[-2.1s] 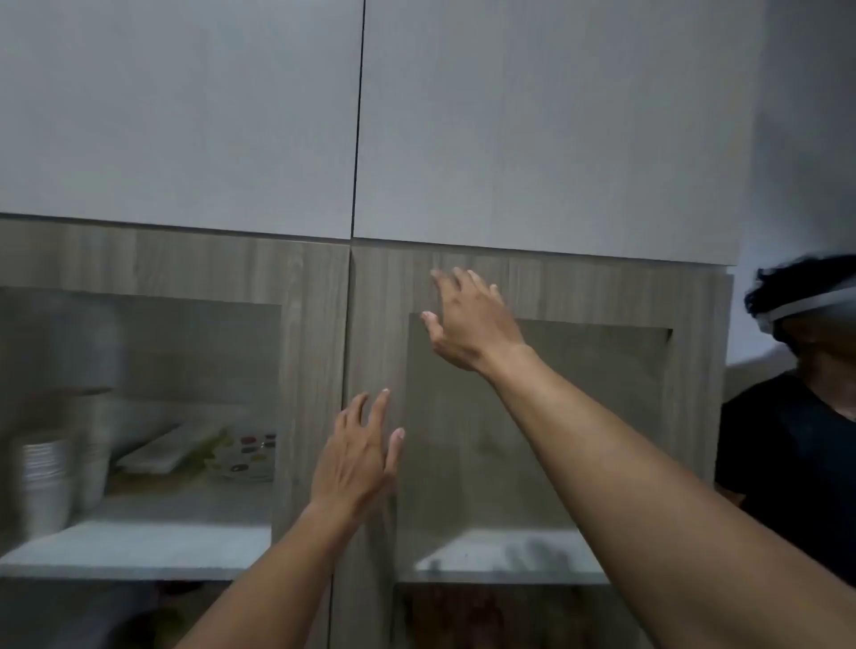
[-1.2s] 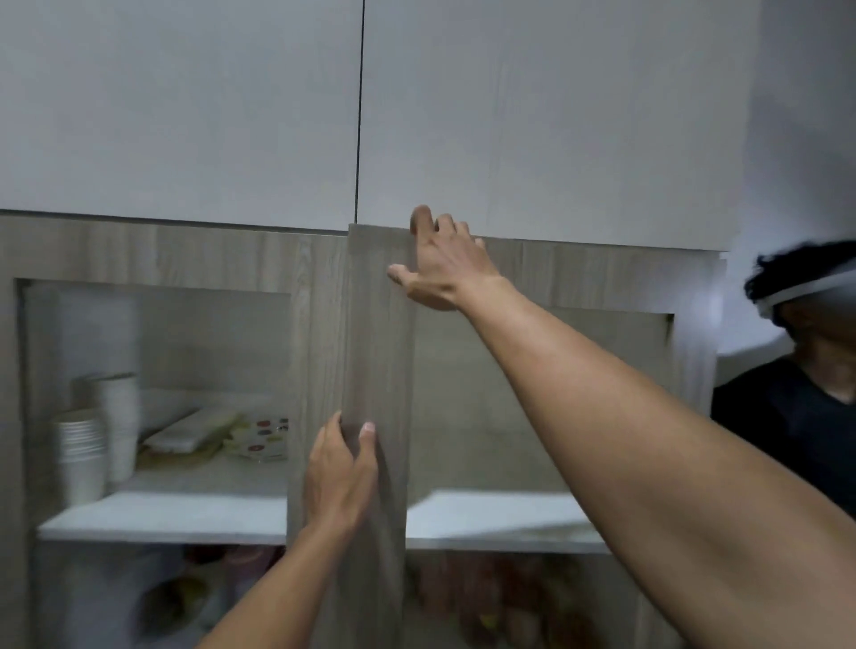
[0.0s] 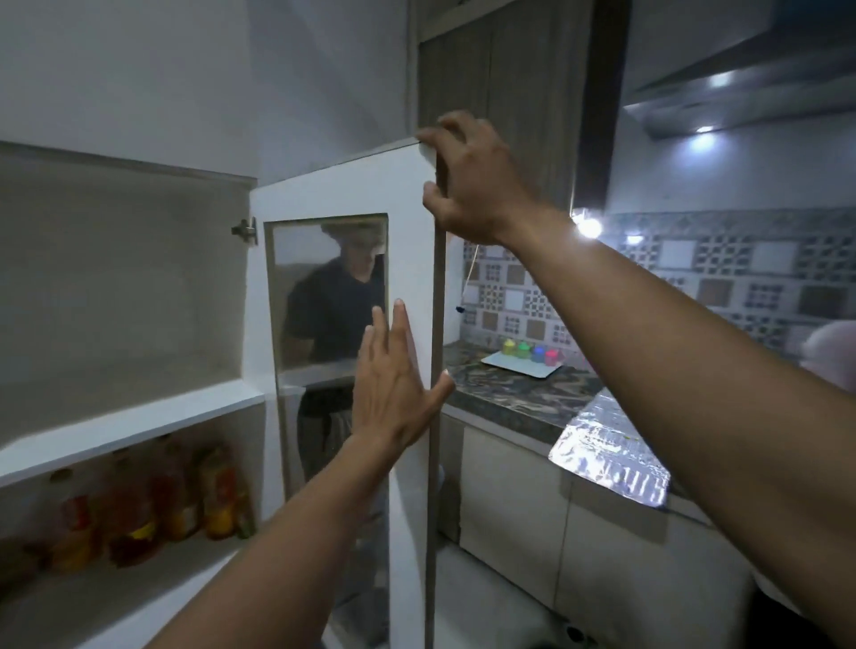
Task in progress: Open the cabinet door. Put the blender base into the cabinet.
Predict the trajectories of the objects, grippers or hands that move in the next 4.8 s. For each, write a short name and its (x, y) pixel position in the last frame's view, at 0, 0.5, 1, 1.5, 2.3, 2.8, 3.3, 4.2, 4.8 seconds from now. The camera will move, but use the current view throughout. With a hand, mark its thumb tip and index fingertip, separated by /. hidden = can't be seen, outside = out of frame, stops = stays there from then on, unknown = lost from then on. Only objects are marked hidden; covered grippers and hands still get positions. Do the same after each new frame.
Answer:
wood-framed glass cabinet door: (341, 428) (390, 405) (399, 398) (416, 394) (399, 370) stops
left hand: (454, 370)/(396, 300) (525, 343)/(477, 287) (531, 343)/(487, 287) (475, 328)/(444, 292) outside unknown
right hand: (425, 190)/(426, 141) (525, 208)/(515, 162) (529, 218)/(521, 169) (481, 228)/(468, 186) outside outside unknown

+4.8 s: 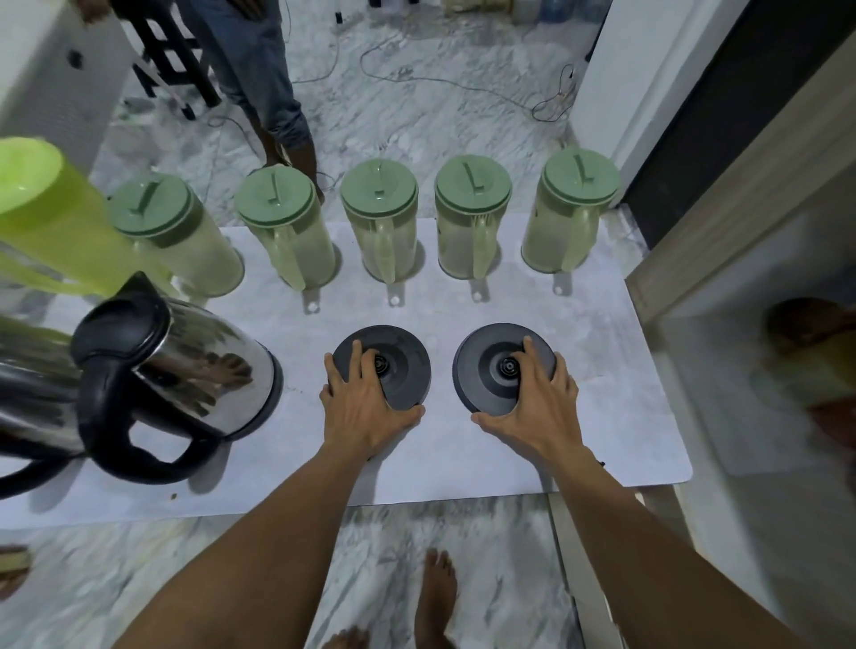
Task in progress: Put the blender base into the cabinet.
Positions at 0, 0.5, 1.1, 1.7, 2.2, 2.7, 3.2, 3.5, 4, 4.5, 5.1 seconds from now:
round black kettle base: (381, 368) (380, 363) (372, 340) outside hidden hidden hidden hidden hidden hidden hidden
round black kettle base: (504, 369) (516, 366) (586, 375) hidden hidden hidden hidden hidden hidden hidden hidden
left hand: (423, 409)/(369, 351) (425, 409)/(369, 346) (409, 426)/(366, 316) outside/(609, 504) unknown
right hand: (474, 415)/(516, 352) (485, 417)/(536, 339) (510, 438)/(614, 352) unknown

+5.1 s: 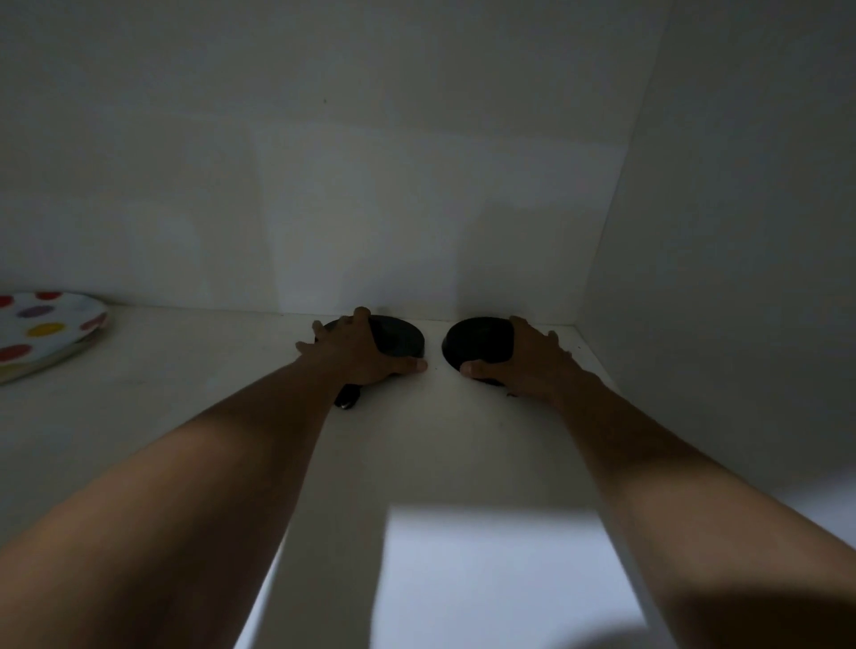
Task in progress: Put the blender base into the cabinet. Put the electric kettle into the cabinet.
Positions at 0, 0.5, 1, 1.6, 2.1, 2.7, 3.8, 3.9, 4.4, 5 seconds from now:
round black kettle base: (491, 348) (482, 393) stops
left hand: (434, 363)/(365, 316) (404, 339)/(353, 282) unknown
right hand: (454, 366)/(506, 320) (494, 350)/(543, 291) outside/(530, 378) unknown

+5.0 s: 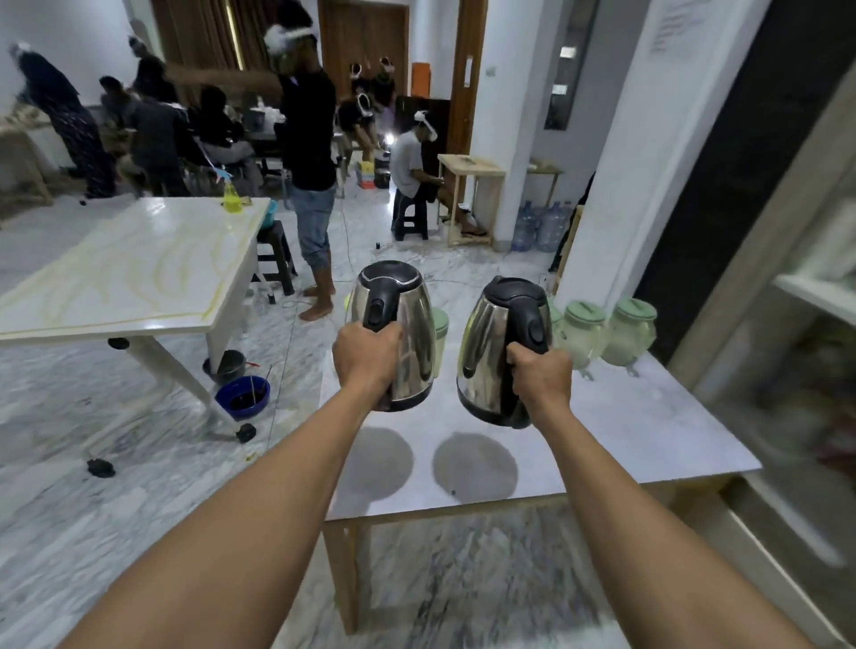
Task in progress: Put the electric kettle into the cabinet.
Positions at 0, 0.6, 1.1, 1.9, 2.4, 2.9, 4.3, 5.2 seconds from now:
steel electric kettle with black handle: (392, 335) (487, 272) outside hidden hidden hidden outside outside
steel electric kettle with black handle: (504, 351) (701, 336) outside hidden hidden hidden hidden hidden
left hand: (396, 324)/(393, 338) (515, 242)/(501, 265) outside unknown
right hand: (507, 352)/(515, 365) (701, 326)/(714, 342) outside unknown

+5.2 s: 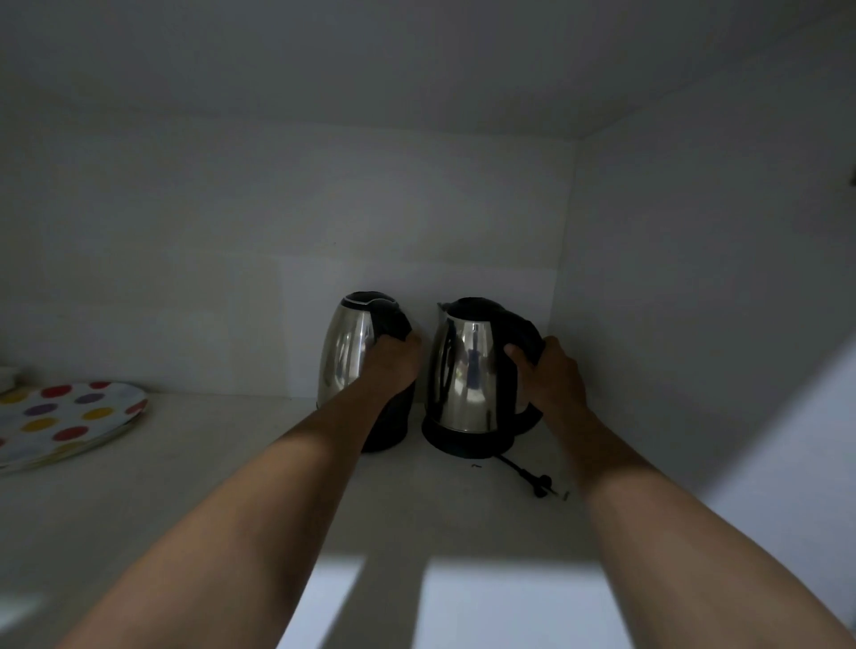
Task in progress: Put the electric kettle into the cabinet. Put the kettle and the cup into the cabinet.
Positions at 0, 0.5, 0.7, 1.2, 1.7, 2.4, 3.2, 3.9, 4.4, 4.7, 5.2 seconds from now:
steel electric kettle with black handle: (475, 375) (477, 376) (472, 392) stops
left hand: (415, 333)/(406, 353) (417, 329)/(395, 352) (395, 302)/(384, 331) (343, 338)/(316, 314) unknown
right hand: (507, 341)/(533, 357) (508, 350)/(545, 350) (518, 335)/(560, 339) (458, 342)/(490, 325) outside/(78, 598) unknown

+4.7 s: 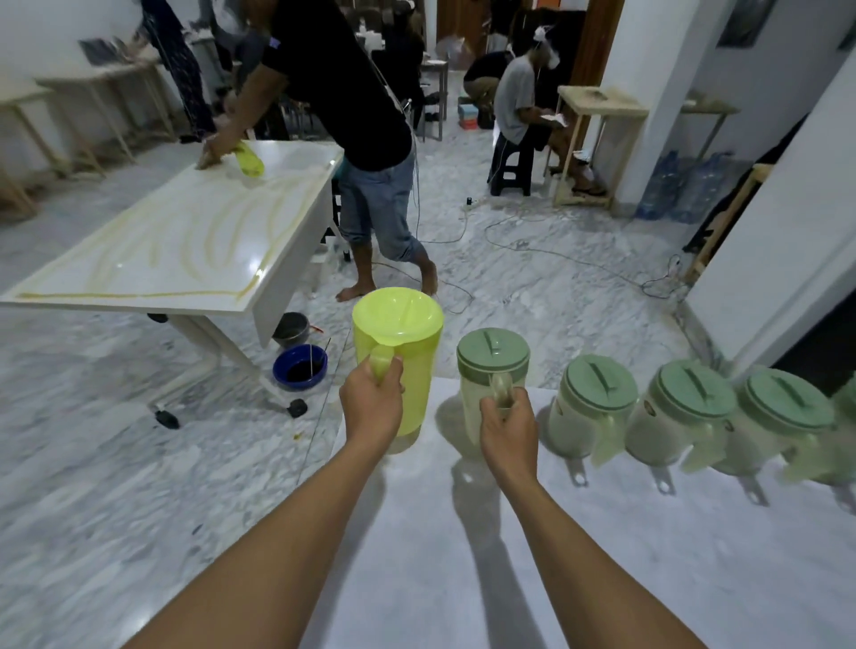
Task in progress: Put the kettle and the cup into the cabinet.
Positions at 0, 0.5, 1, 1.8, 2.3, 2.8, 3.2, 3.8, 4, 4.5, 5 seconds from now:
lime-yellow plastic pitcher: (397, 359) (400, 270) (661, 258) hidden hidden hidden hidden hidden hidden hidden hidden
translucent jug with green lid: (492, 385) (542, 343) outside hidden hidden hidden hidden hidden hidden hidden hidden
left hand: (392, 353)/(399, 379) (405, 220)/(401, 278) (776, 59)/(669, 206) unknown
right hand: (488, 401)/(493, 407) (549, 348)/(550, 368) unknown

